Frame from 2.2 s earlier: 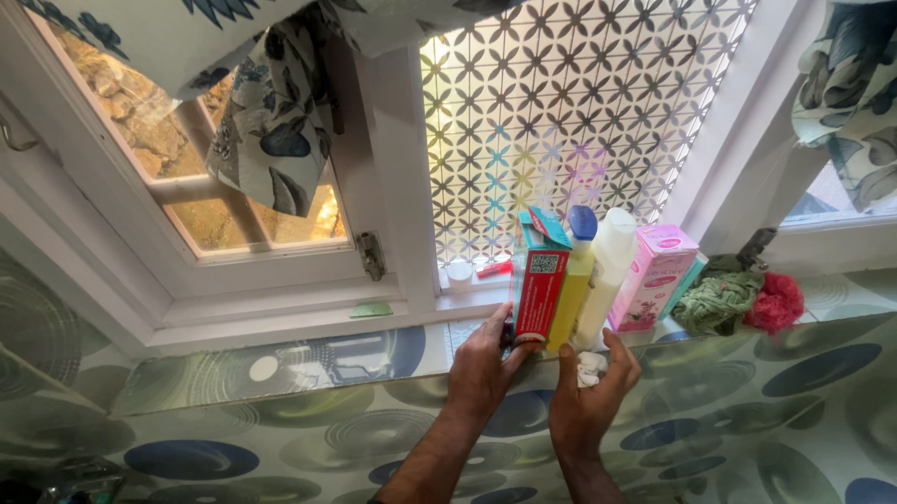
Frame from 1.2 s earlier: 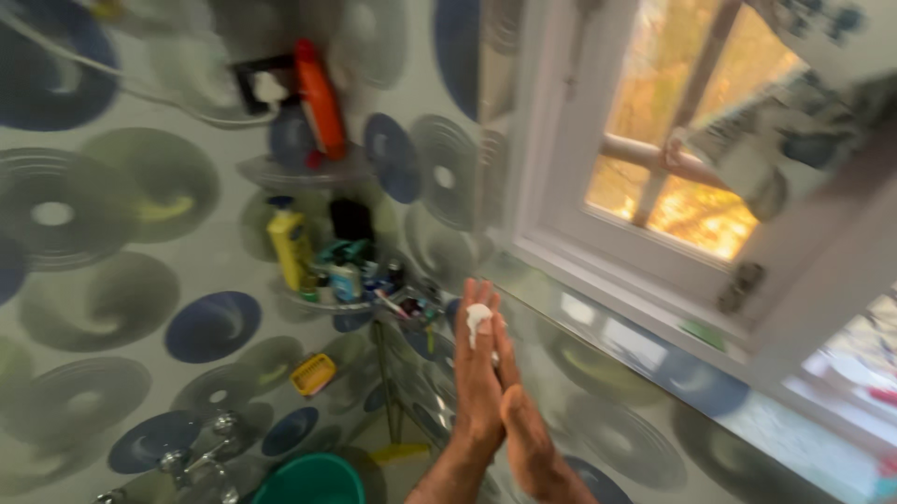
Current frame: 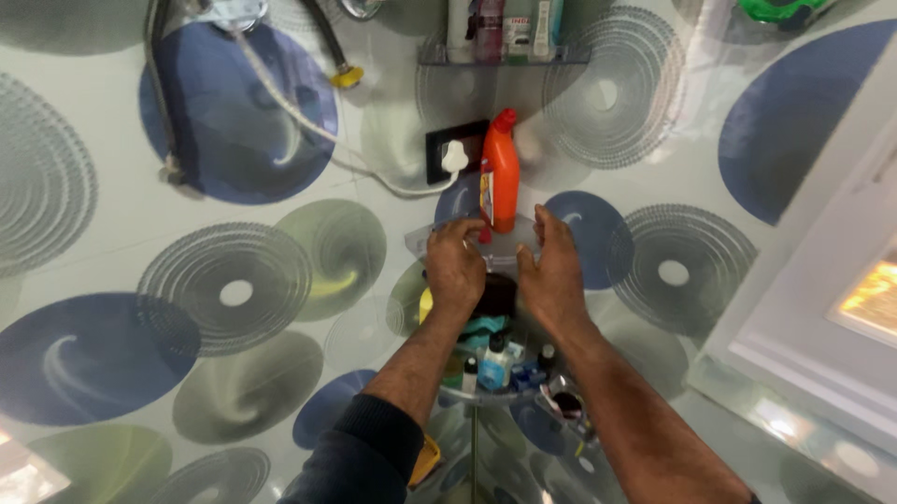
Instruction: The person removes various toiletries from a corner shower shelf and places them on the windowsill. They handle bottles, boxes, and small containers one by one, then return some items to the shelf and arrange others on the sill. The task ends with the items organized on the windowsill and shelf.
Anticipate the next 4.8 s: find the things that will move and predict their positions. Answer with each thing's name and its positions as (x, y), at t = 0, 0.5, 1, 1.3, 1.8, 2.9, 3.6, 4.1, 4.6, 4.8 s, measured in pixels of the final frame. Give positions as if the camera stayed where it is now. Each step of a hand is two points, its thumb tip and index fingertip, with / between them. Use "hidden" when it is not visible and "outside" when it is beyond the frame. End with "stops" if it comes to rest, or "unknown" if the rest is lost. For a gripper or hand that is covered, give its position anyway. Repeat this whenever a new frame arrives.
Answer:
crumpled white tissue: hidden hidden (475, 215) (478, 219) (702, 348) hidden hidden hidden outside outside
orange toilet cleaner bottle: (500, 174) (501, 163) (509, 156) (537, 155) (815, 311) outside outside outside stops
small dark red bottle: (485, 232) (483, 218) (481, 206) (489, 200) (740, 317) outside outside outside outside outside
left hand: (474, 239)/(481, 222) (498, 224)/(469, 216) (486, 221)/(471, 216) (494, 218)/(482, 207) (738, 347)/(721, 324) outside outside outside outside outside
right hand: (520, 247)/(540, 205) (493, 199)/(517, 170) (497, 187)/(523, 180) (520, 186)/(552, 174) (767, 350)/(811, 354) outside outside outside outside outside

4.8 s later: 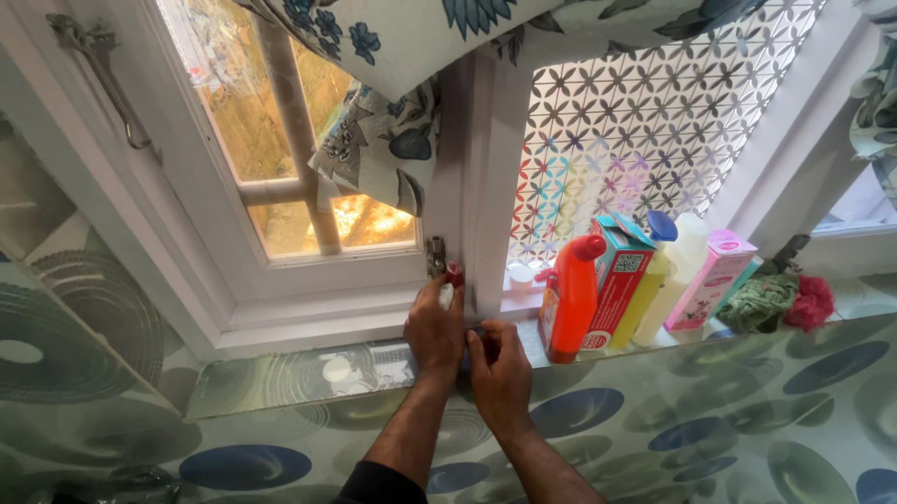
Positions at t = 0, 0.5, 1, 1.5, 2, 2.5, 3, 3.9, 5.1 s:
crumpled white tissue: (446, 294) (452, 294) (443, 290) (442, 292) (449, 300) (339, 362) outside outside hidden
left hand: (459, 287)/(445, 275) (461, 289)/(447, 273) (454, 287)/(437, 276) (453, 289)/(437, 277) (459, 288)/(445, 286) (313, 390)/(329, 325) outside outside outside
right hand: (473, 334)/(484, 325) (475, 331)/(483, 324) (470, 333)/(482, 325) (468, 333)/(480, 325) (477, 331)/(486, 323) (347, 375)/(330, 333) outside outside outside

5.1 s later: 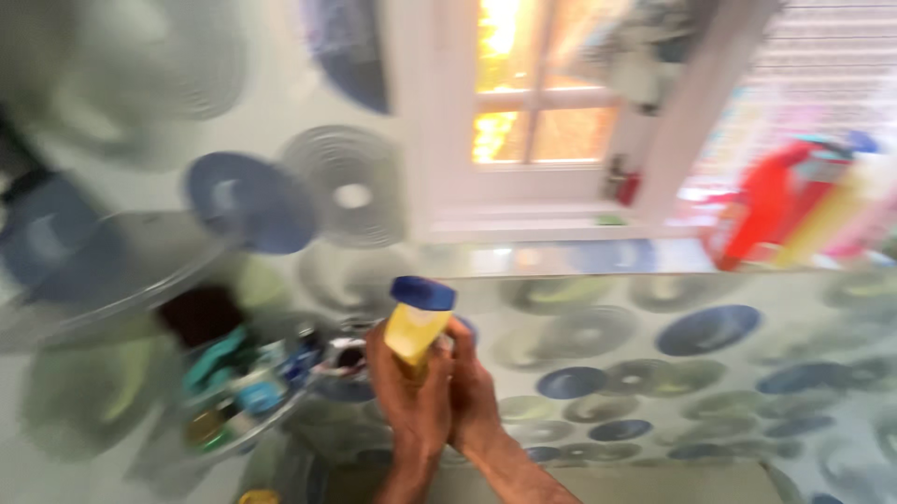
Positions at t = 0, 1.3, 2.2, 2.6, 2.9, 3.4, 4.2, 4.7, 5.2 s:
crumpled white tissue: hidden (736, 301) (750, 300) (742, 314) (687, 311) (407, 373) (224, 396) (211, 402) (320, 360)
yellow lotion bottle with blue pump: (416, 329) (712, 221) (709, 213) (696, 216) (688, 222) stops
white and blue bottle with black pump: (258, 391) (258, 391) (258, 391) (258, 391) (258, 391) (258, 391) (163, 398) (153, 395) (266, 333)
small clear bottle with black cap: (234, 419) (234, 419) (234, 419) (234, 419) (234, 419) (234, 419) (136, 436) (135, 427) (231, 365)
left hand: (434, 348)/(411, 321) (744, 259)/(704, 220) (736, 266)/(706, 225) (729, 270)/(687, 229) (664, 288)/(609, 258) (366, 380)/(329, 364) (207, 426)/(171, 412) (199, 422)/(177, 407) (294, 376)/(269, 347)
right hand: (416, 372)/(441, 319) (721, 288)/(729, 259) (736, 287)/(747, 274) (724, 303)/(737, 289) (672, 303)/(682, 286) (390, 371)/(378, 353) (207, 410)/(222, 365) (184, 405)/(198, 376) (284, 356)/(308, 328)

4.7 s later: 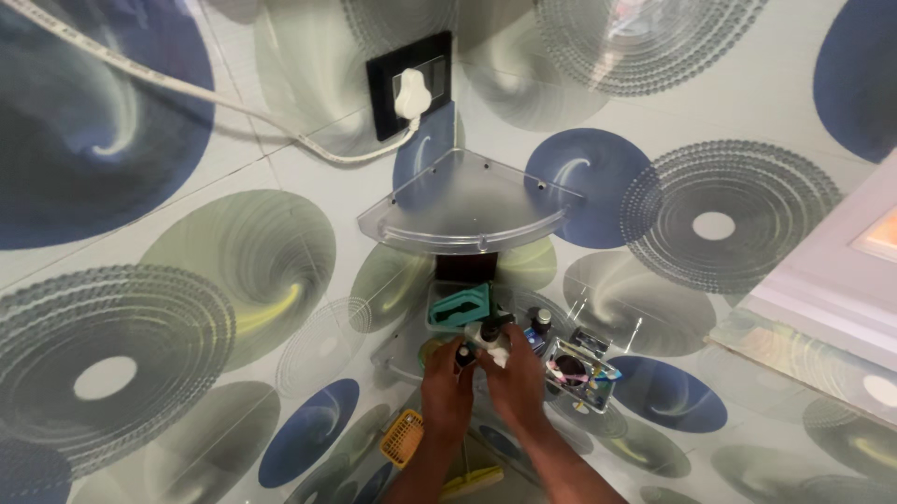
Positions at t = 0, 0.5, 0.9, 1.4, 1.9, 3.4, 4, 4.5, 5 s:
crumpled white tissue: (498, 357) (692, 419) outside outside outside outside outside (596, 392) (486, 342)
white and blue bottle with black pump: (489, 337) (689, 380) outside outside outside outside stops
small clear bottle with black cap: (464, 357) (628, 391) outside outside outside outside outside stops
left hand: (471, 363)/(459, 337) (629, 406)/(617, 360) outside outside outside outside outside (539, 392)/(515, 361) (440, 356)/(397, 320)
right hand: (478, 347)/(494, 325) (655, 391)/(682, 371) outside outside outside outside outside (575, 386)/(578, 371) (475, 343)/(509, 310)

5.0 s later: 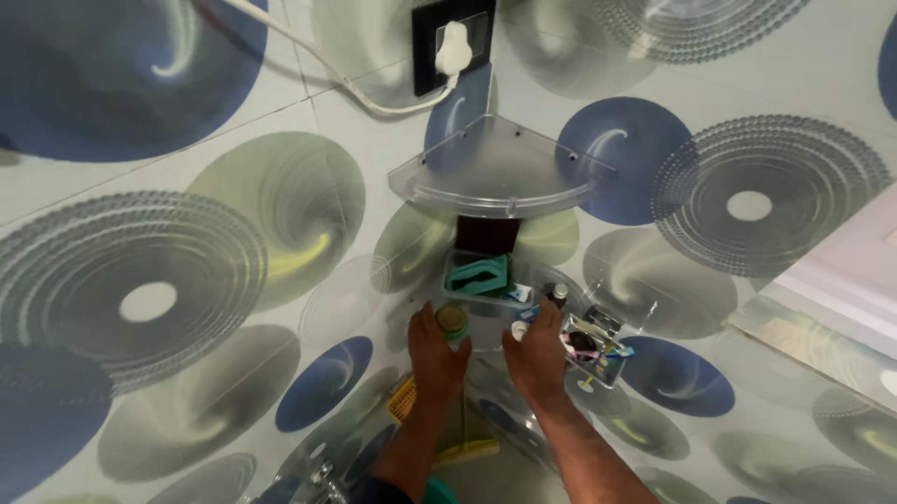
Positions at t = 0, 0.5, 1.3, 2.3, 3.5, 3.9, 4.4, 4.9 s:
crumpled white tissue: (519, 330) (511, 333) (742, 409) outside outside outside (865, 398) (676, 398)
green jar with gold lid: (451, 323) (447, 324) (668, 395) outside outside outside stops
small blue box: (528, 315) (518, 315) (770, 374) outside outside stops
left hand: (469, 341)/(427, 302) (462, 336)/(436, 304) (692, 428)/(668, 356) outside outside outside outside (707, 422)/(687, 361)
right hand: (507, 331)/(545, 299) (503, 335)/(540, 301) (738, 382)/(802, 366) outside outside outside outside/(882, 384) (758, 403)/(691, 322)

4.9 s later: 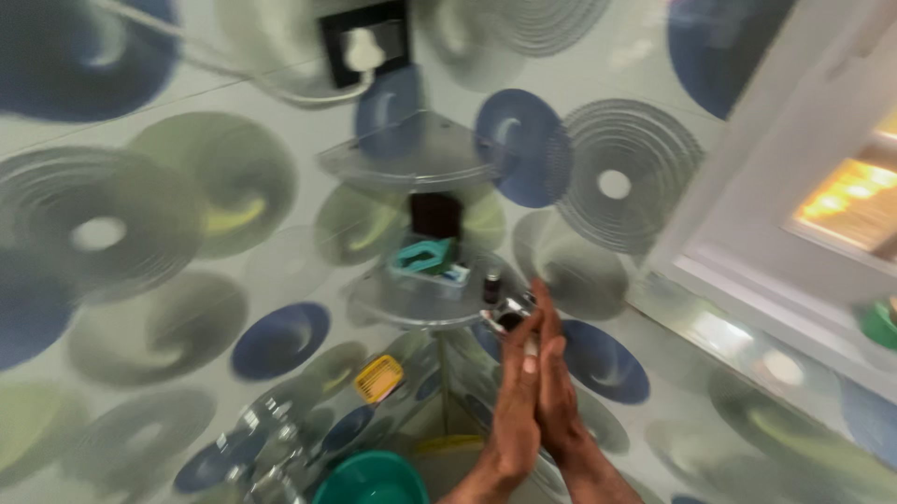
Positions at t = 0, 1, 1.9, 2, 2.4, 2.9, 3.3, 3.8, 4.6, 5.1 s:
crumpled white tissue: (531, 350) (713, 236) (713, 248) stops
teal scrubber with handle: (423, 256) (423, 256) (423, 256) (423, 256) (423, 256) (423, 256) (411, 253) (409, 249) (526, 290) (686, 318)
clear plastic tub of small toiletries: (429, 273) (429, 273) (429, 273) (429, 273) (429, 273) (429, 273) (419, 272) (415, 281) (406, 285) (433, 323)
left hand: (520, 357)/(530, 314) (687, 307)/(686, 297) (593, 345)/(597, 328) (572, 348)/(581, 335) (430, 314)/(421, 291) (388, 273)/(365, 253) (389, 259)/(377, 257) (383, 268)/(388, 265) (358, 281)/(366, 280) (378, 329)/(383, 324)
right hand: (555, 338)/(536, 281) (727, 239)/(733, 230) (645, 309)/(725, 284) (601, 331)/(664, 302) (448, 315)/(463, 288) (428, 268)/(445, 257) (431, 257)/(429, 266) (429, 249)/(427, 255) (566, 324)/(558, 324) (739, 351)/(730, 356)

